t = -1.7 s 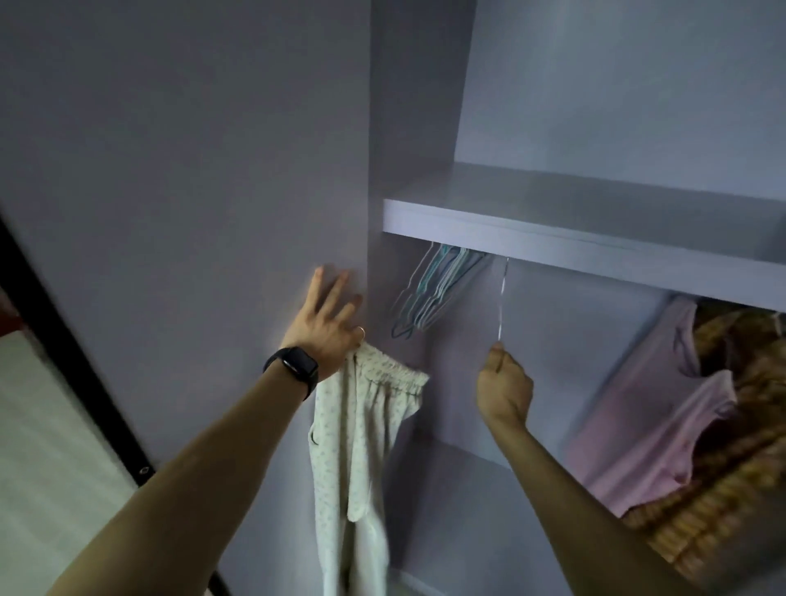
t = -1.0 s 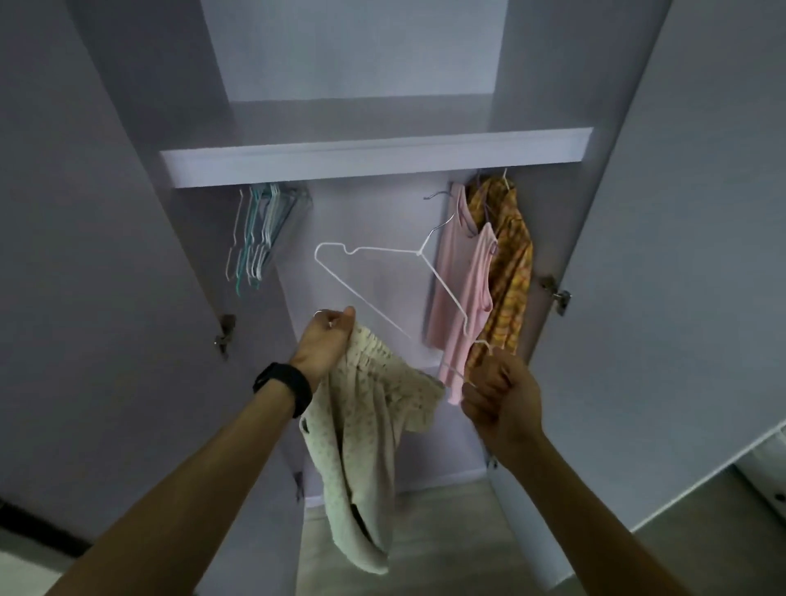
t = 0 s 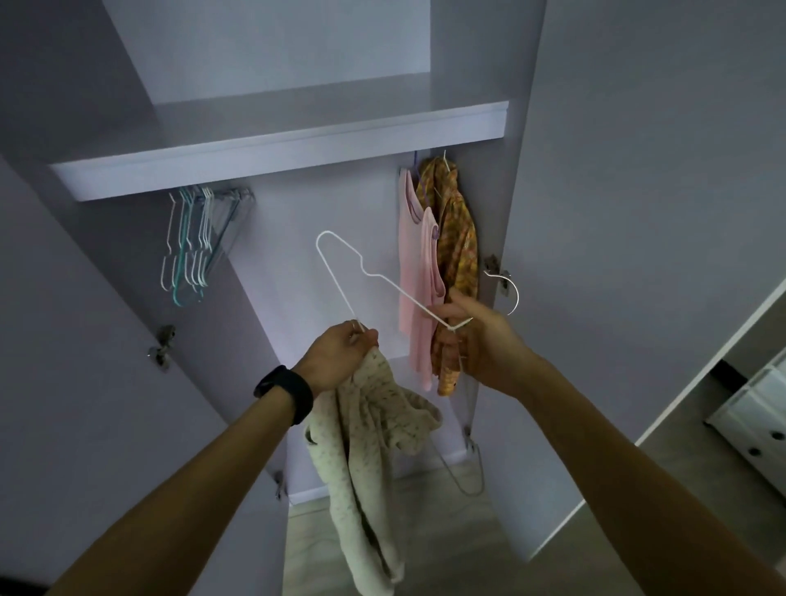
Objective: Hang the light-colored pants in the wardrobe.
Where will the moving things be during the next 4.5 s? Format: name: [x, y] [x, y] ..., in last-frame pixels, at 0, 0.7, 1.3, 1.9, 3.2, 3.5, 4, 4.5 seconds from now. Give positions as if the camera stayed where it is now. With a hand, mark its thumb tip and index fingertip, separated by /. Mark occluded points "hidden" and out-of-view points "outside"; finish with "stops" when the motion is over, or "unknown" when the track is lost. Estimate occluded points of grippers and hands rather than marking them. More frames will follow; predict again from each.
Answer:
cream speckled pants: [362, 457] [367, 439] [388, 412] [373, 430] [379, 381] [405, 387] [358, 375] [348, 397]
thin white wire hanger: [411, 338] [390, 359] [379, 278] [472, 308] [356, 283] [369, 290] [349, 259] [334, 292]
left hand: [375, 329]/[377, 346] [344, 307]/[362, 324] [327, 342]/[311, 338] [320, 300]/[316, 297] [265, 240]/[273, 238] [294, 247]/[298, 245] [315, 258]/[324, 265] [327, 266]/[323, 290]
right hand: [442, 297]/[426, 323] [347, 337]/[352, 340] [403, 310]/[392, 311] [477, 284]/[464, 301] [362, 268]/[393, 279] [362, 272]/[384, 284] [424, 256]/[433, 276] [441, 254]/[450, 276]

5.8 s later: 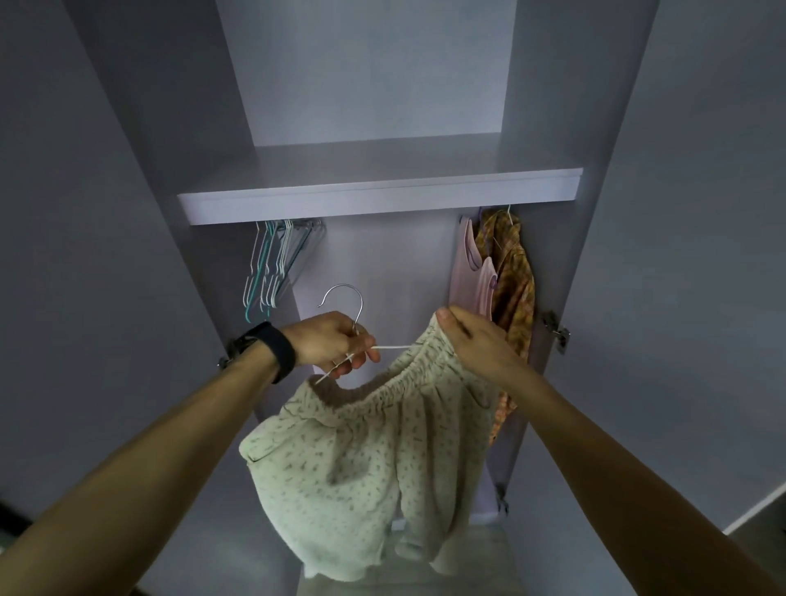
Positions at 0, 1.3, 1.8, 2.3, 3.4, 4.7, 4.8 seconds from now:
cream speckled pants: [381, 457] [378, 456] [402, 453] [405, 457] [381, 441] [425, 401] [433, 390]
thin white wire hanger: [362, 359] [376, 353] [398, 346] [409, 357] [392, 336] [412, 301] [418, 295]
left hand: [372, 337]/[372, 362] [386, 337]/[373, 341] [357, 335]/[346, 349] [339, 359]/[339, 358] [372, 330]/[380, 334] [359, 258]/[365, 218] [370, 242]/[370, 195]
right hand: [440, 311]/[452, 338] [389, 351]/[393, 362] [384, 328]/[433, 352] [413, 336]/[427, 354] [389, 312]/[397, 330] [461, 318]/[466, 317] [461, 313]/[465, 311]

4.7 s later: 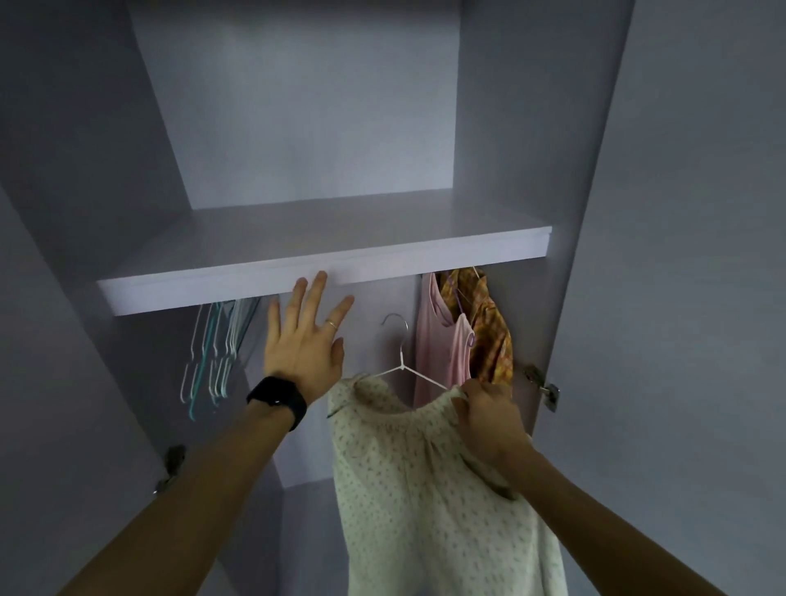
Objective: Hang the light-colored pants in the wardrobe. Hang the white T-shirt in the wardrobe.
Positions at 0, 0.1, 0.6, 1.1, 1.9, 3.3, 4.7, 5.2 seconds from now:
cream speckled pants: [430, 498] [435, 481] [428, 413] [415, 375] [444, 378] [440, 363] stops
thin white wire hanger: [402, 379] [405, 369] [417, 336] [421, 280] [441, 285] hidden hidden hidden
left hand: [339, 339]/[343, 293] [350, 319]/[347, 268] [340, 309]/[335, 275] [340, 307]/[336, 274] [343, 311]/[334, 275] outside unknown
right hand: [461, 395]/[463, 391] [457, 387]/[459, 382] [445, 354]/[451, 352] [440, 298]/[447, 290] [456, 310]/[468, 294] unknown

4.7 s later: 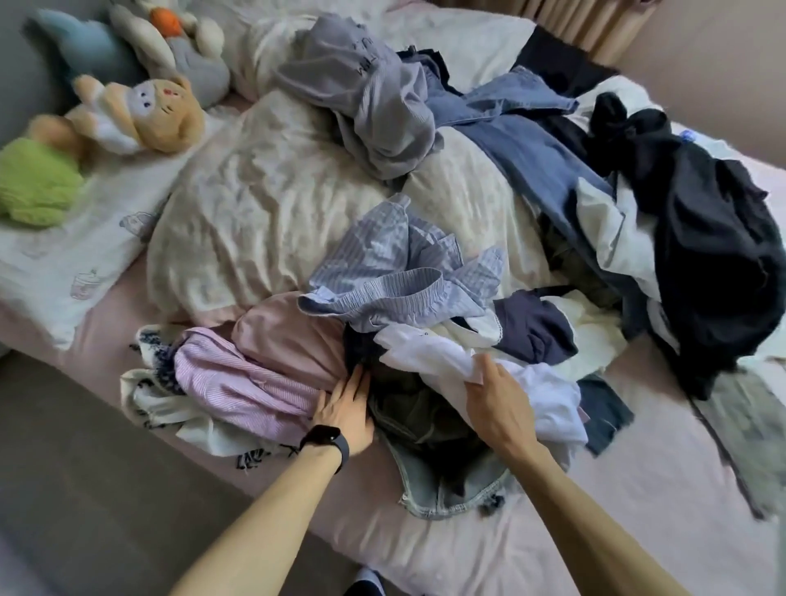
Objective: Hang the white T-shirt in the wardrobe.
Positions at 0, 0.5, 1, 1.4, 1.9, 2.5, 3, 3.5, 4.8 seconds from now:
white T-shirt with black cat print: [485, 379] [699, 465] hidden hidden hidden hidden hidden hidden hidden
left hand: [368, 416]/[364, 369] [451, 349]/[429, 255] unknown
right hand: [472, 381]/[473, 363] [692, 338]/[664, 294] outside unknown

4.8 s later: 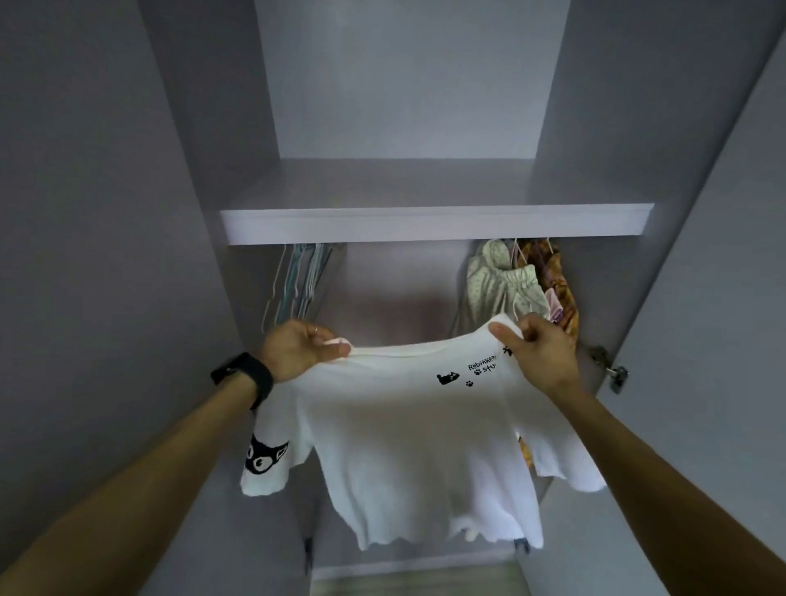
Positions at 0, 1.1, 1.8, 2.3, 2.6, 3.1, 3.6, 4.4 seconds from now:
white T-shirt with black cat print: [424, 436] [408, 451] [360, 418] [277, 417] [276, 420] [293, 435] [421, 502] [436, 523]
pale white-green hanger: hidden hidden hidden [317, 282] [336, 273] [396, 292] [427, 396] [443, 417]
left hand: [352, 350]/[335, 362] [414, 371]/[414, 351] [317, 363]/[308, 353] [235, 343]/[227, 332] [250, 340]/[238, 319] [285, 351]/[272, 348] [410, 430]/[403, 416] [427, 435]/[431, 435]
right hand: [495, 324]/[521, 346] [416, 359]/[409, 353] [373, 339]/[362, 327] [308, 299]/[312, 320] [329, 293]/[328, 306] [408, 318]/[408, 342] [494, 449]/[531, 485] [492, 458]/[478, 454]

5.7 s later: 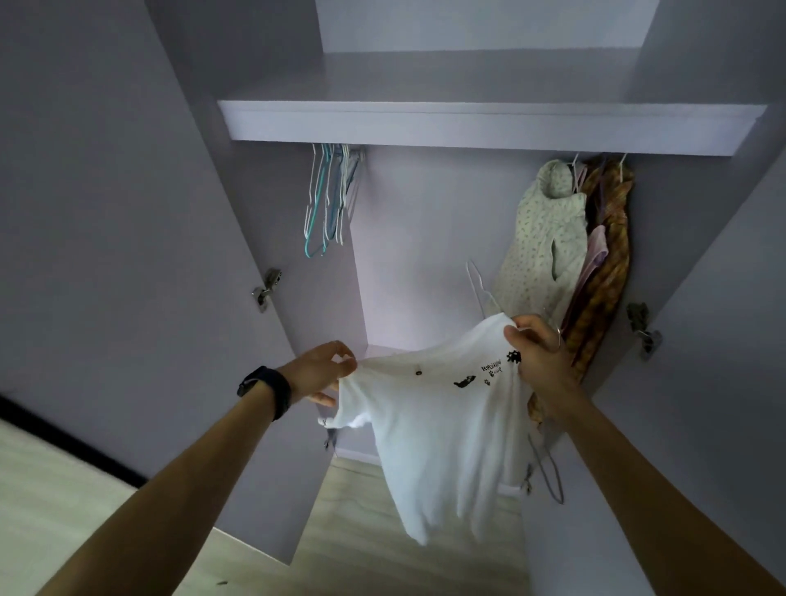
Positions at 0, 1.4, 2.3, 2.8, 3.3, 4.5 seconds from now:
white T-shirt with black cat print: [442, 424] [391, 399] [431, 338] [436, 341] [468, 358] [421, 379]
pale white-green hanger: [516, 356] [529, 202] [466, 263] [502, 242] [482, 244] [431, 273]
left hand: [355, 360]/[356, 365] [430, 294]/[431, 300] [415, 183]/[426, 192] [365, 189]/[370, 200] [409, 249]/[408, 259] [431, 249]/[425, 264]
right hand: [507, 332]/[509, 335] [591, 209]/[583, 211] [504, 255]/[519, 263] [501, 220]/[527, 236] [482, 212]/[514, 223] [511, 258]/[535, 295]

